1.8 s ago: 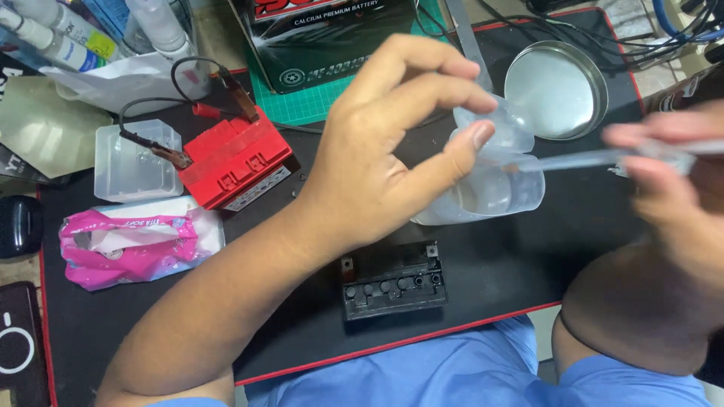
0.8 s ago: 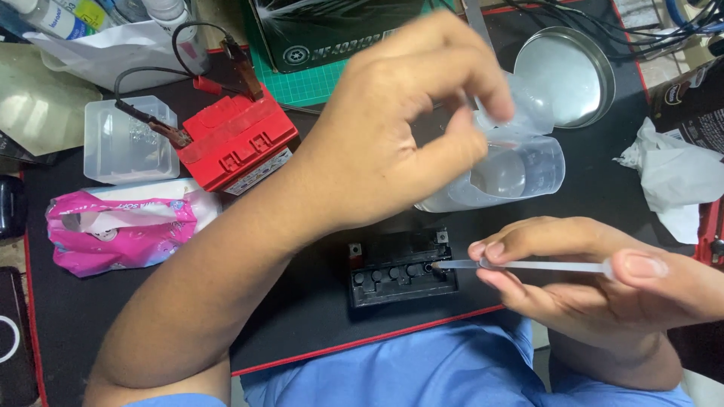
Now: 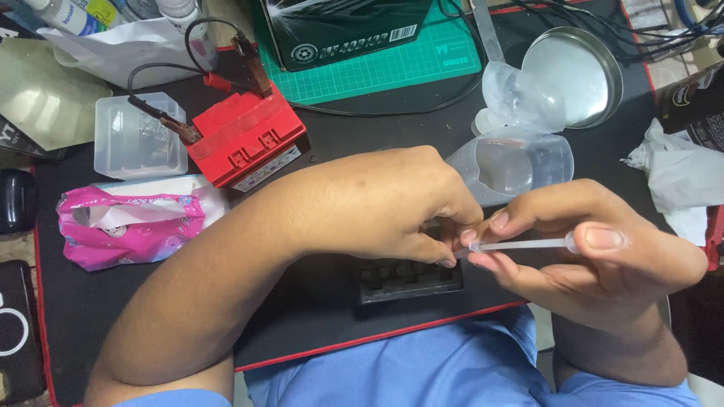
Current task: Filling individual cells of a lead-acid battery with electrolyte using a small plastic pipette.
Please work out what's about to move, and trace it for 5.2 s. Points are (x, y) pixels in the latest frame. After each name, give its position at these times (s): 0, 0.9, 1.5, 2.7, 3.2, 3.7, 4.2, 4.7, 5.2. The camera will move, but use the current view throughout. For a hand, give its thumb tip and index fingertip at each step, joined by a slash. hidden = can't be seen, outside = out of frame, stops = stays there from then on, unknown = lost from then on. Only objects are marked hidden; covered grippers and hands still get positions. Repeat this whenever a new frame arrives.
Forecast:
small clear plastic syringe: (500, 246) (489, 244) (484, 245) (475, 247) (471, 250) (468, 252) (472, 251) (582, 223) (642, 176)
left hand: (449, 258)/(453, 258) (452, 258)/(458, 257) (448, 258)/(458, 256) (448, 256)/(451, 258) (447, 256)/(442, 257) (447, 254)/(447, 260) (455, 261)/(447, 256) (564, 242)/(574, 212) (585, 193)/(614, 146)
right hand: (551, 252)/(510, 234) (478, 248)/(572, 222) (481, 250)/(549, 229) (474, 251)/(523, 242) (473, 257)/(506, 246) (479, 260)/(495, 248) (480, 254)/(503, 243) (598, 234)/(654, 225) outside

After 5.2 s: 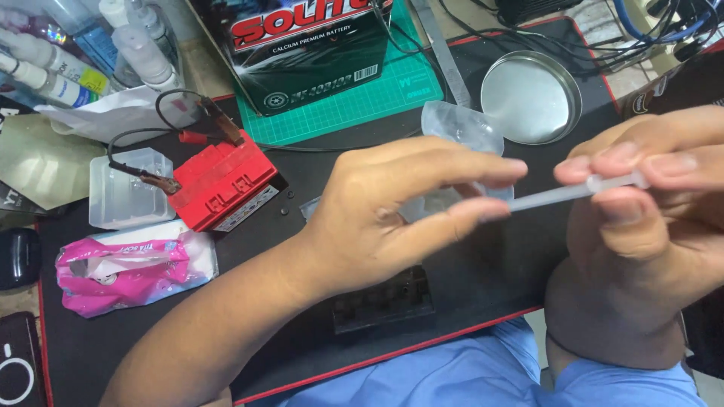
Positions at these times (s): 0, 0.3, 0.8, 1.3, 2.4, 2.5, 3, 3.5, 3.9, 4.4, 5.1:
small clear plastic syringe: (554, 196) (527, 174) (476, 160) (480, 165) (486, 167) (486, 168) (483, 159) (483, 166) (482, 158) (485, 153) (488, 153)
left hand: (500, 217)/(513, 174) (469, 162)/(481, 149) (468, 172)/(475, 156) (474, 173)/(477, 163) (471, 180)/(480, 167) (472, 181)/(480, 166) (472, 180)/(477, 164) (473, 183)/(474, 166) (470, 180)/(473, 159) stops
right hand: (642, 195)/(686, 183) (578, 169)/(620, 168) (479, 159)/(498, 158) (483, 167)/(502, 164) (500, 162)/(522, 164) (500, 160)/(522, 162) (495, 145)/(506, 134) (505, 160)/(493, 159) (511, 145)/(504, 146) (514, 135)/(506, 140) (519, 134)/(519, 125)

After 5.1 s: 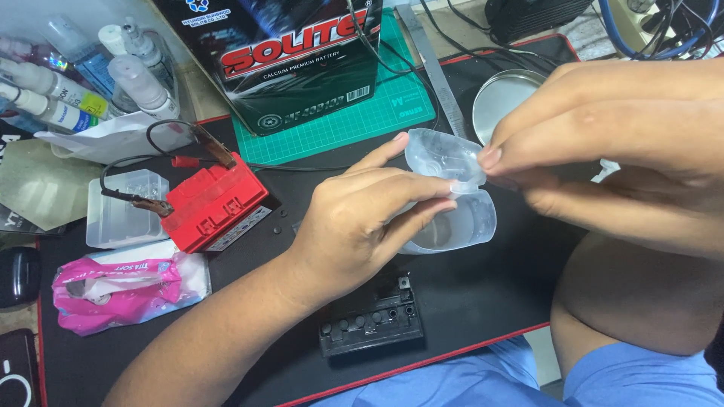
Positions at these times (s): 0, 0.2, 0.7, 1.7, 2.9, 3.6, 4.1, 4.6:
small clear plastic syringe: (462, 188) (463, 188) (470, 184) (474, 179) (474, 179) (482, 187) (500, 200) (564, 319)
left hand: (447, 211)/(451, 191) (448, 212)/(450, 192) (448, 211)/(450, 191) (447, 210)/(448, 191) (446, 210)/(447, 194) (446, 221)/(442, 196) (464, 235)/(456, 158) (316, 249)/(345, 229)
right hand: (489, 172)/(487, 165) (498, 166)/(502, 154) (514, 161)/(524, 138) (520, 150)/(543, 114) (548, 143)/(565, 114) (463, 202)/(526, 125) (480, 204)/(513, 178) (566, 337)/(528, 304)

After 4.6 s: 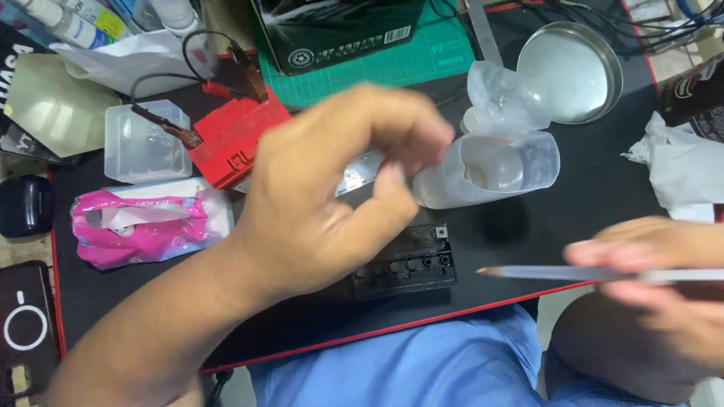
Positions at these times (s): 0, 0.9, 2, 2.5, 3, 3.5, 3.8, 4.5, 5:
small clear plastic syringe: (617, 275) (498, 256) (486, 247) (473, 248) (468, 246) (462, 248) (459, 249) (446, 251) (480, 250)
left hand: (394, 168)/(435, 144) (362, 229)/(393, 225) (362, 226)/(394, 225) (364, 222)/(393, 225) (364, 222)/(394, 225) (364, 221)/(393, 224) (364, 221)/(393, 224) (363, 221)/(393, 224) (381, 221)/(397, 219)
right hand: (616, 292)/(575, 260) (593, 242)/(488, 253) (543, 232)/(478, 248) (462, 266)/(535, 221) (466, 264)/(516, 227) (466, 256)/(504, 228) (463, 258)/(494, 236) (467, 257)/(469, 244) (500, 251)/(525, 226)

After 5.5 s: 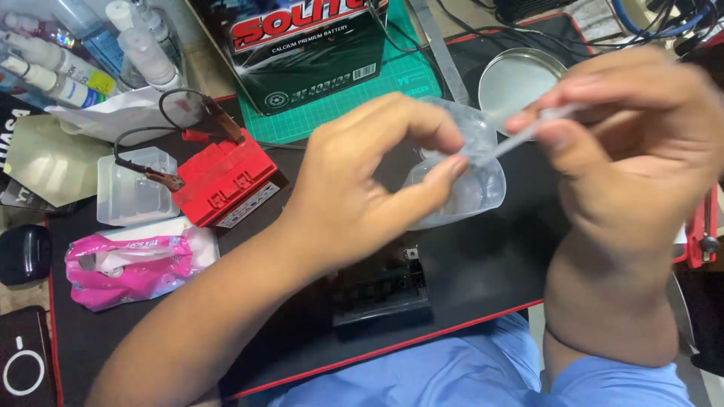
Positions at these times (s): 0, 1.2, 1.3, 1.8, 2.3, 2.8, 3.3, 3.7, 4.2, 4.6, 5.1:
small clear plastic syringe: (515, 141) (477, 144) (478, 146) (480, 146) (483, 145) (485, 144) (488, 142) (496, 139) stops
left hand: (457, 164)/(451, 152) (465, 158)/(471, 149) stops
right hand: (543, 118)/(579, 96) (491, 138)/(500, 133) (495, 139)/(501, 134) (500, 139)/(510, 133) (507, 132)/(529, 126) (528, 118)/(543, 124) (549, 110)/(567, 121) (588, 106)/(605, 111) (595, 101)/(611, 104) stops

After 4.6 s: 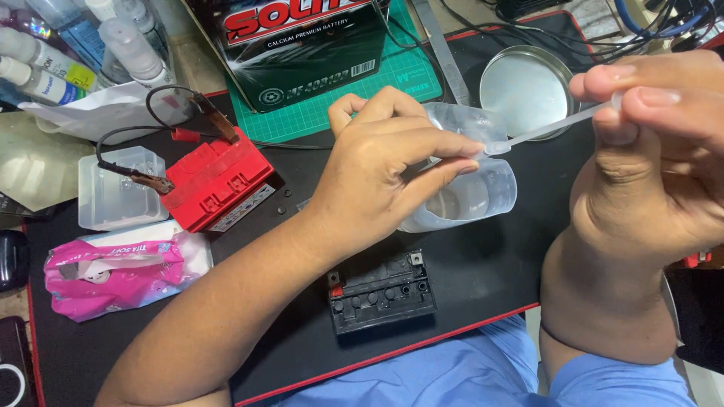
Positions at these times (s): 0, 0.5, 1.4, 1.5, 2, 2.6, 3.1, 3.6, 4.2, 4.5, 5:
small clear plastic syringe: (508, 144) (509, 143) (507, 143) (507, 140) (539, 179) (525, 302) (487, 286) (473, 283) (455, 284) (448, 283) (441, 283)
left hand: (472, 166)/(478, 156) (472, 166)/(476, 156) (475, 166)/(476, 158) (475, 168)/(479, 157) (496, 191)/(506, 167) (445, 300)/(422, 270) (420, 280)/(407, 256) (424, 284)/(406, 258) (418, 279)/(404, 255) stops
right hand: (617, 104)/(637, 106) (619, 106)/(638, 105) (596, 128)/(635, 94) (524, 142)/(623, 77) (530, 169)/(563, 160) (494, 305)/(499, 279) (573, 278)/(462, 288) (516, 278)/(461, 277) (436, 291)/(521, 265) (439, 289)/(503, 274) (446, 290)/(481, 277)

